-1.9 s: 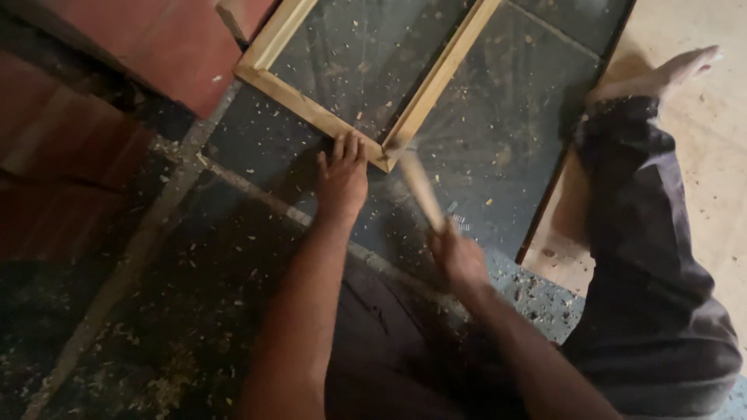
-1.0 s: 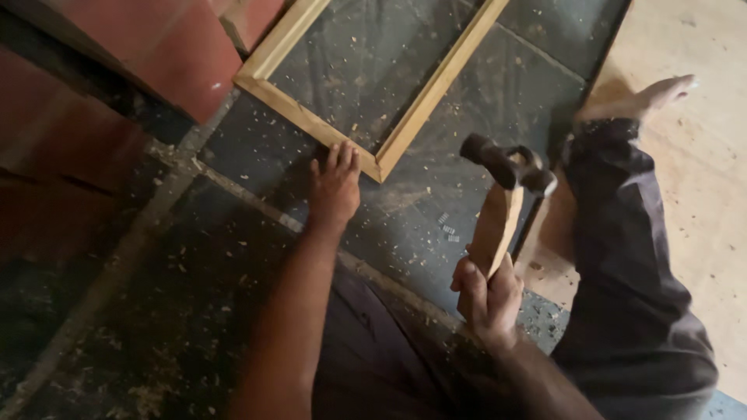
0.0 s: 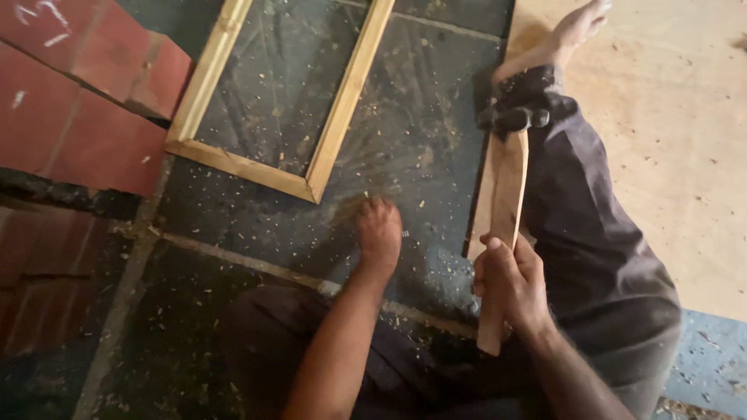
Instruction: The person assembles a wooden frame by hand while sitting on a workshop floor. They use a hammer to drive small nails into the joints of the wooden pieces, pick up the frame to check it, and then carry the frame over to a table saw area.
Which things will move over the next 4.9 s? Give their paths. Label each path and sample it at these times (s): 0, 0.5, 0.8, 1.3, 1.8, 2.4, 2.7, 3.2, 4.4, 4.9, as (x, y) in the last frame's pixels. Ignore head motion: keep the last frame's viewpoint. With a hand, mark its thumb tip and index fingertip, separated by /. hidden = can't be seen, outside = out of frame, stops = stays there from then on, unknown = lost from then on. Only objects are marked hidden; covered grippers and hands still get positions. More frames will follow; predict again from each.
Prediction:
wooden-handled hammer: (505, 216) (451, 230) (404, 237) (343, 218) (338, 210) (335, 228) (362, 204) (386, 223) (379, 201) (402, 236)
small corrugated metal fastener: (341, 205) (295, 188) (295, 197) hidden hidden hidden hidden hidden hidden hidden
left hand: (384, 207)/(382, 205) (289, 191)/(290, 184) (295, 194)/(291, 192) (297, 194)/(294, 194) (296, 192)/(294, 192) (276, 207)/(271, 187) (277, 208)/(272, 188) (280, 212)/(272, 188) stops
right hand: (496, 240)/(483, 239) (447, 260)/(441, 262) (402, 264)/(404, 270) (349, 247)/(365, 253) (346, 245)/(359, 248) (350, 248)/(360, 250) (346, 248)/(351, 246) (344, 254)/(350, 245) (363, 249)/(362, 242) (351, 254)/(358, 251)

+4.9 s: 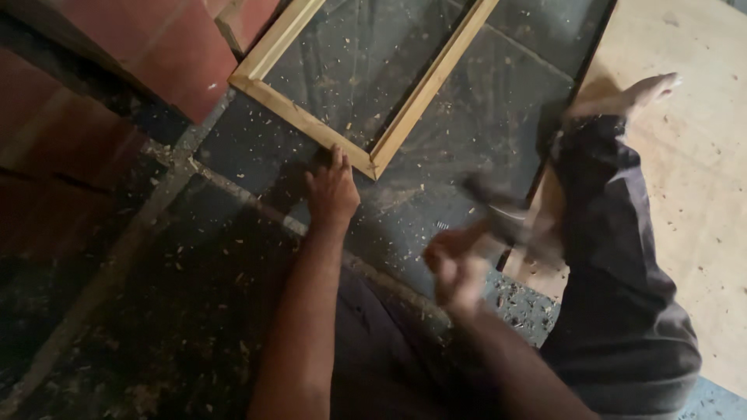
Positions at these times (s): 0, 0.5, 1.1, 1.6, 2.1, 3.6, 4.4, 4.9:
rectangular wooden frame: (377, 27) (377, 27) (377, 27) (377, 27) (377, 27) (537, 16) outside (598, 147)
wooden-handled hammer: (484, 236) (406, 212) (455, 203) (408, 208) (419, 205) (494, 243) stops
left hand: (345, 182)/(341, 155) (346, 182)/(341, 153) (346, 184)/(342, 156) (347, 186)/(342, 158) (348, 183)/(343, 153) (396, 169)/(378, 142) (495, 167)/(494, 172) (291, 221)/(313, 206)
right hand: (428, 240)/(431, 239) (418, 237)/(425, 237) (436, 232)/(439, 233) (416, 238)/(428, 236) (421, 229)/(423, 238) (489, 256)/(498, 250) (482, 258)/(471, 250) (476, 250)/(475, 238)

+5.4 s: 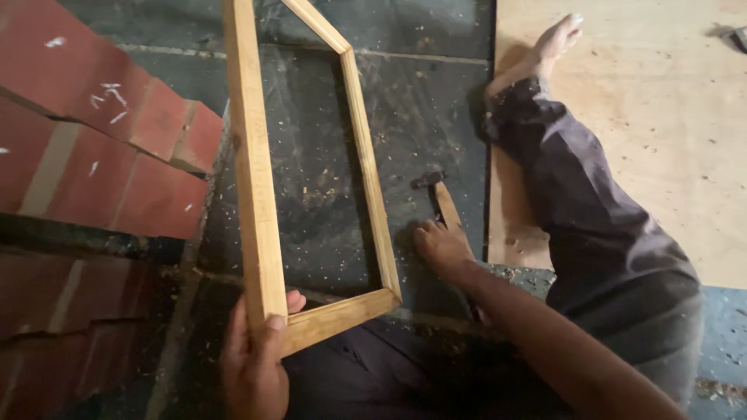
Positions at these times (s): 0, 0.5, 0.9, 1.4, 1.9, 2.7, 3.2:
rectangular wooden frame: (309, 169) (327, 173) (344, 168) (337, 168) (419, 113) outside outside
wooden-handled hammer: (452, 228) (452, 228) (463, 251) outside outside outside outside
left hand: (273, 316)/(266, 283) (320, 301)/(298, 251) (328, 240)/(311, 205) (310, 219)/(298, 203) (421, 188)/(400, 162) outside outside
right hand: (421, 242)/(424, 240) (457, 217)/(454, 226) (452, 257)/(460, 253) outside outside outside outside

